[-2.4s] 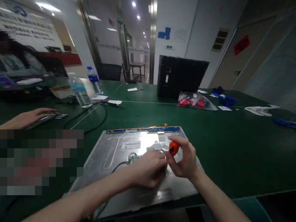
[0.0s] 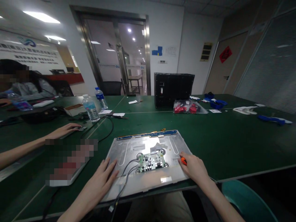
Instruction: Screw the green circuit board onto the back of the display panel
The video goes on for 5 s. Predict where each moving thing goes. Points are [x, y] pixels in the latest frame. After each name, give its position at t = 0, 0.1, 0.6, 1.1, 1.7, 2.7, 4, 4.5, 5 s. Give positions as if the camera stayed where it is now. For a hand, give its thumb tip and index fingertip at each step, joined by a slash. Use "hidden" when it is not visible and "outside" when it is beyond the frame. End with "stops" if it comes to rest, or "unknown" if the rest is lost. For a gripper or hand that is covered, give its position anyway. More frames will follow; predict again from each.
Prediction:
orange and black screwdriver: [184, 161] [186, 158] [193, 146] [204, 144] [218, 132] [210, 138] [202, 146] [227, 138] hidden
silver display panel: [147, 162] [150, 160] [179, 155] [191, 152] [205, 146] [214, 142] [226, 141] [252, 137] hidden
left hand: [115, 171]/[116, 161] [119, 170]/[120, 161] [154, 169]/[150, 155] [171, 165]/[164, 151] [190, 157]/[180, 144] [203, 151]/[192, 141] [195, 147]/[198, 141] [203, 182]/[200, 172] [172, 178]/[172, 164]
right hand: [181, 159]/[179, 156] [183, 158]/[182, 157] [189, 145]/[192, 148] [204, 144]/[203, 146] [215, 132]/[215, 135] [207, 139]/[207, 140] [199, 146]/[204, 149] [220, 138]/[224, 140] unknown

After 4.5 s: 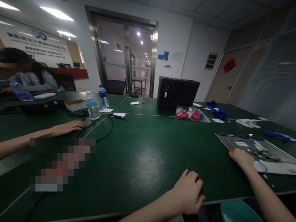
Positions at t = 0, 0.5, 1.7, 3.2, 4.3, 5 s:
orange and black screwdriver: [232, 151] hidden outside [174, 144] [167, 166] [156, 148]
silver display panel: [261, 154] hidden [172, 173] [144, 172] stops
left hand: [206, 200]/[202, 187] [172, 192]/[172, 174] [146, 163]/[148, 152] [133, 160]/[134, 159] [132, 161]/[132, 162] [132, 155]/[134, 156]

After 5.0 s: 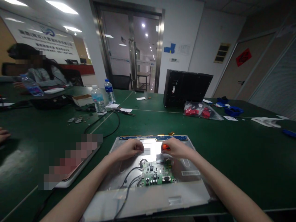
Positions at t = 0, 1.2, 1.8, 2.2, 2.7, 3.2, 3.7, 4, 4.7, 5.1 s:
orange and black screwdriver: [166, 147] [135, 165] [151, 145] [151, 146] [168, 153] [178, 179] [177, 155] [178, 166] stops
green circuit board: [157, 173] [157, 173] [157, 173] [157, 173] [157, 173] [158, 172] [157, 154] [156, 163] [157, 172] [157, 173]
left hand: [140, 153]/[142, 154] [140, 153]/[142, 153] [139, 153]/[141, 153] [142, 153]/[141, 154] [143, 156]/[143, 154] [136, 170]/[146, 164] [143, 164]/[144, 165] [141, 166]/[145, 164] [142, 174]/[146, 164] [143, 174]/[146, 164]
right hand: [164, 153]/[163, 153] [137, 170]/[135, 169] [148, 152]/[147, 149] [150, 153]/[150, 151] [167, 156]/[162, 154] [176, 173]/[167, 167] [169, 155]/[167, 157] [173, 165]/[167, 161] [173, 185]/[168, 161] [173, 177]/[168, 159]

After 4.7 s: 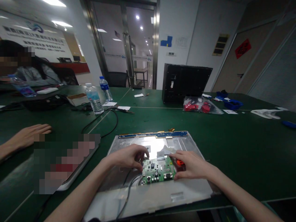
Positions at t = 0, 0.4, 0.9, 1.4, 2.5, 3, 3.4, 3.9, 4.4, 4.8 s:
orange and black screwdriver: [179, 163] [180, 162] [184, 140] [176, 142] [162, 123] [160, 130] stops
left hand: [142, 172]/[146, 161] [143, 171]/[146, 162] [142, 172]/[146, 161] [142, 147]/[140, 149] [146, 158]/[143, 158] [145, 162]/[144, 161] stops
right hand: [174, 181]/[168, 157] [174, 174]/[168, 156] [183, 121]/[172, 126] [178, 128]/[168, 138] [164, 120]/[163, 123] [157, 129]/[158, 131] [157, 128]/[159, 132] [158, 128]/[160, 132] [156, 129]/[158, 134] [156, 129]/[158, 134]

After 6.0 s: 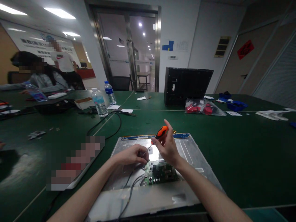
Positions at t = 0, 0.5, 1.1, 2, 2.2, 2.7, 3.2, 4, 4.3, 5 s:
orange and black screwdriver: [159, 136] [154, 141] [152, 141] [151, 142] stops
right hand: [153, 139]/[163, 121] [151, 146]/[155, 125] [149, 148]/[152, 127] [149, 150]/[150, 130] [147, 150]/[150, 130] stops

